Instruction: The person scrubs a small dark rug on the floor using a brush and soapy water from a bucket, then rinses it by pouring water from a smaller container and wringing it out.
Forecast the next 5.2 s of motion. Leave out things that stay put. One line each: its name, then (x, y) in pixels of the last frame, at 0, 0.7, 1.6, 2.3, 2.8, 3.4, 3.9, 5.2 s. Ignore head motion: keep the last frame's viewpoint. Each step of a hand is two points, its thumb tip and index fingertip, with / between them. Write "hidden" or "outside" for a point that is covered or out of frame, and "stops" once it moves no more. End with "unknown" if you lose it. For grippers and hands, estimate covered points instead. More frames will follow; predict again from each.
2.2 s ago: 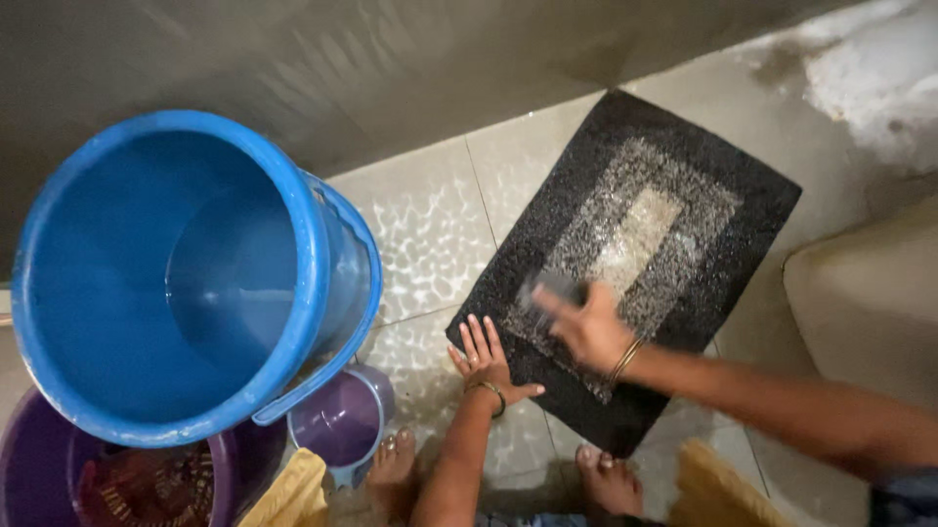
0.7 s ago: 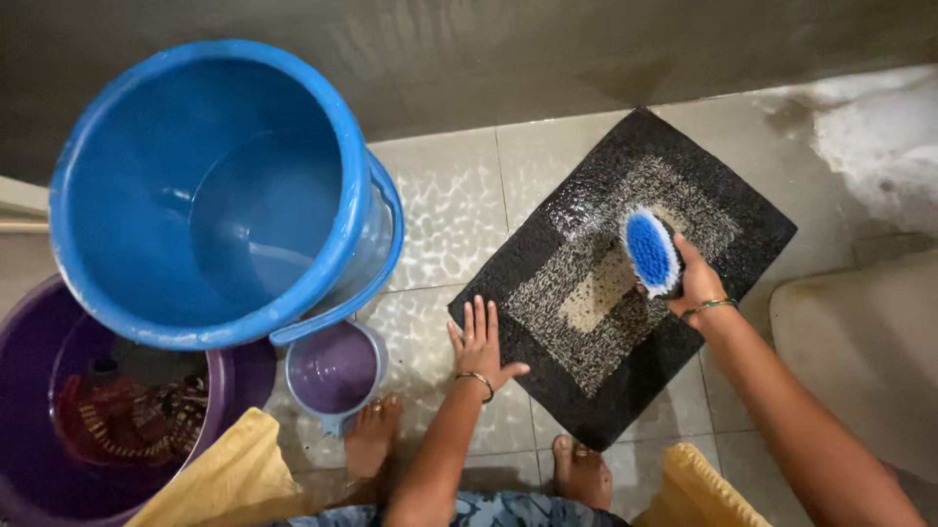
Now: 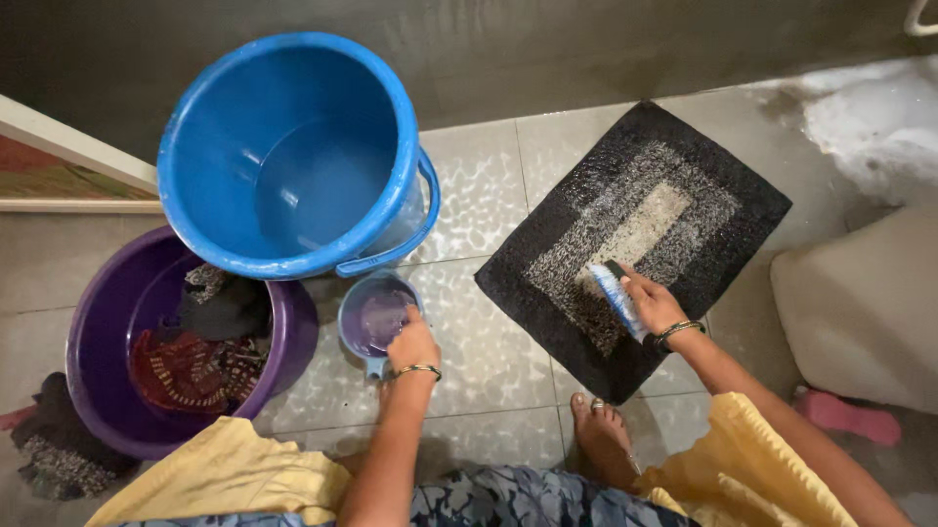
scrub brush with blue and white bristles: (619, 300) (597, 293) (643, 313) (622, 326) (632, 316) (634, 326) (623, 327) (618, 334)
small blue-purple plastic mug: (381, 316) (504, 299) (403, 322) (446, 331) (329, 105) (319, 155) (331, 159) (354, 186)
left hand: (422, 335)/(414, 313) (524, 349)/(522, 350) (427, 361)/(430, 349) (418, 335)/(414, 335) (255, 133)/(263, 161) (279, 163)/(282, 166) (322, 166)/(313, 159) (324, 182)/(311, 175)
right hand: (625, 283)/(620, 270) (615, 273)/(604, 268) (662, 293)/(648, 300) (638, 302)/(620, 309) (653, 298)/(633, 305) (661, 313)/(638, 316) (643, 307)/(626, 312) (635, 310)/(621, 311)

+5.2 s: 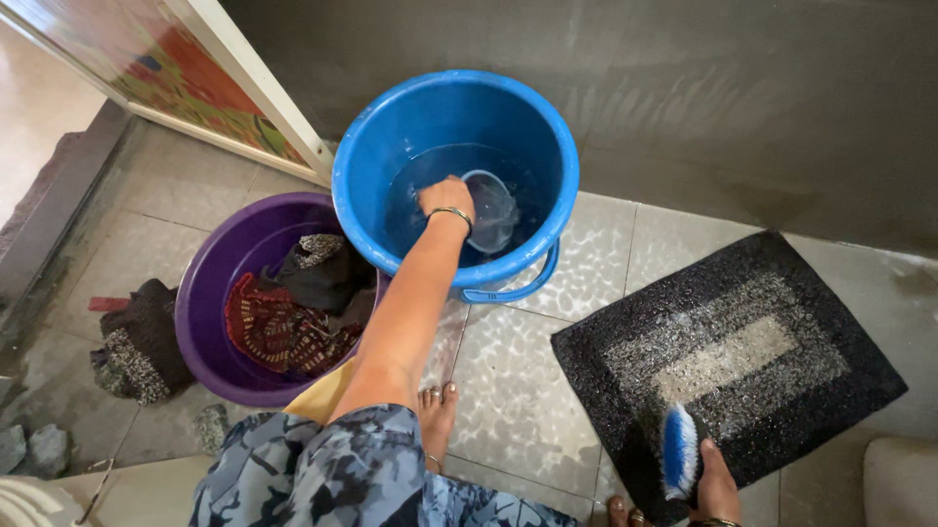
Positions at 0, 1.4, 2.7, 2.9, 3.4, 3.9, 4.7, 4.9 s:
scrub brush with blue and white bristles: (680, 454) (669, 445) (653, 472) (675, 491) (692, 467) (686, 471) (650, 425) (753, 408)
small blue-purple plastic mug: (484, 211) (477, 109) (461, 349) (440, 342) (452, 344) stops
left hand: (462, 199)/(452, 188) (421, 98)/(410, 96) (436, 365)/(407, 338) (417, 362)/(400, 346) (529, 379)/(517, 349) (629, 430)/(615, 361) (610, 457)/(585, 388) (608, 459)/(584, 390)
right hand: (709, 438)/(689, 431) (699, 432)/(672, 430) (663, 446)/(658, 435) (673, 483)/(676, 464) (719, 454)/(708, 446) (718, 458)/(701, 450) (650, 431)/(664, 416) (730, 422)/(743, 394)

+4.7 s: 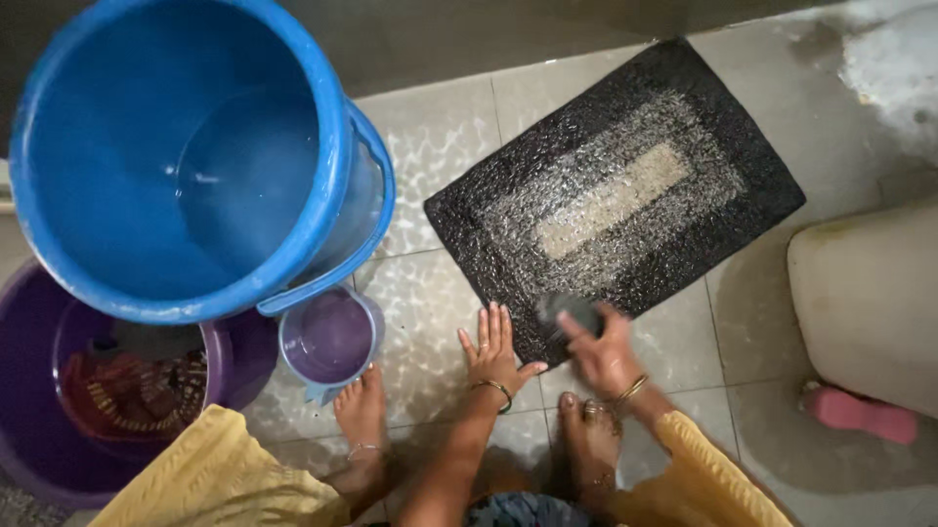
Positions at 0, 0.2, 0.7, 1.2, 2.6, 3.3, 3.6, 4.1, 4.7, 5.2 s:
dark rug with grey and cream centre: (613, 202) (613, 202) (613, 202) (610, 201) (592, 246) stops
scrub brush with blue and white bristles: (570, 318) (664, 256) (651, 260) (660, 262) (611, 262) (599, 232) (522, 265) (616, 219) (494, 291) (535, 231)
left hand: (545, 364)/(498, 305) (544, 365)/(499, 307) (542, 367)/(496, 311) (523, 336)/(510, 340) (513, 382)/(463, 304) (510, 383)/(463, 305) (513, 378)/(464, 302) (521, 391)/(474, 318) (487, 332)/(442, 254) (487, 337)/(443, 255)
right hand: (570, 325)/(582, 301) (646, 279)/(649, 245) (633, 282)/(635, 255) (645, 288)/(646, 254) (591, 271)/(609, 258) (586, 262)/(576, 234) (510, 266)/(521, 257) (604, 246)/(600, 215) (500, 275)/(512, 261) (523, 232)/(536, 225)

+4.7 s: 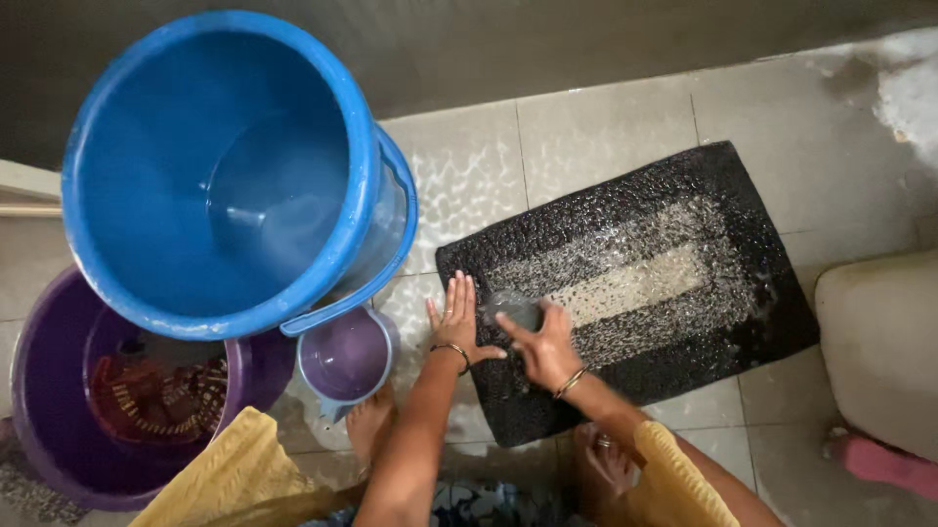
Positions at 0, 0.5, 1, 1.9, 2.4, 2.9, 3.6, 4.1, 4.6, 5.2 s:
dark rug with grey and cream centre: (623, 290) (623, 290) (623, 290) (625, 291) (561, 289) (558, 282) stops
scrub brush with blue and white bristles: (516, 318) (560, 261) (598, 225) (696, 249) (623, 321) (697, 314) (704, 314) (580, 320) (619, 281) (648, 239)
left hand: (506, 357)/(464, 276) (506, 361)/(466, 277) (504, 367)/(462, 282) (489, 311)/(438, 306) (444, 285)/(411, 260) (534, 381)/(509, 286) (537, 383)/(511, 288) (536, 385)/(511, 291) (536, 385)/(510, 289) (537, 377)/(511, 291)
right hand: (522, 302)/(535, 288) (548, 262)/(561, 255) (574, 239)/(584, 225) (714, 248)/(724, 226) (614, 335)/(635, 301) (674, 335)/(691, 310) (685, 337)/(690, 306) (581, 320)/(604, 304) (608, 294)/(622, 276) (629, 251)/(640, 233)

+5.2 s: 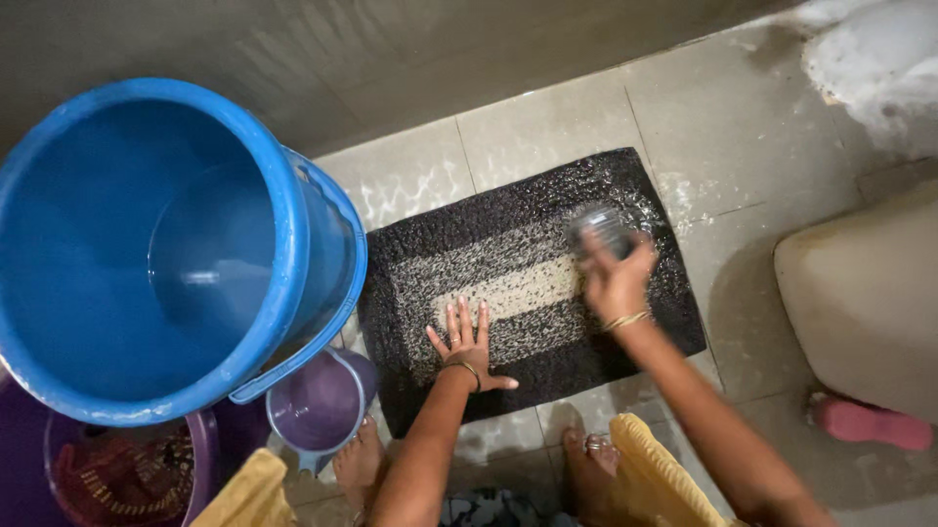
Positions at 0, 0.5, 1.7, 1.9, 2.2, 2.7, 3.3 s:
scrub brush with blue and white bristles: (602, 236) (662, 177) (561, 271) (727, 219) (630, 299) (615, 238) (758, 302)
right hand: (585, 251)/(595, 230) (629, 201)/(659, 176) (600, 247)/(596, 245) (693, 238)/(708, 206) (638, 323)/(634, 296) (616, 249)/(640, 228) (736, 319)/(755, 290)

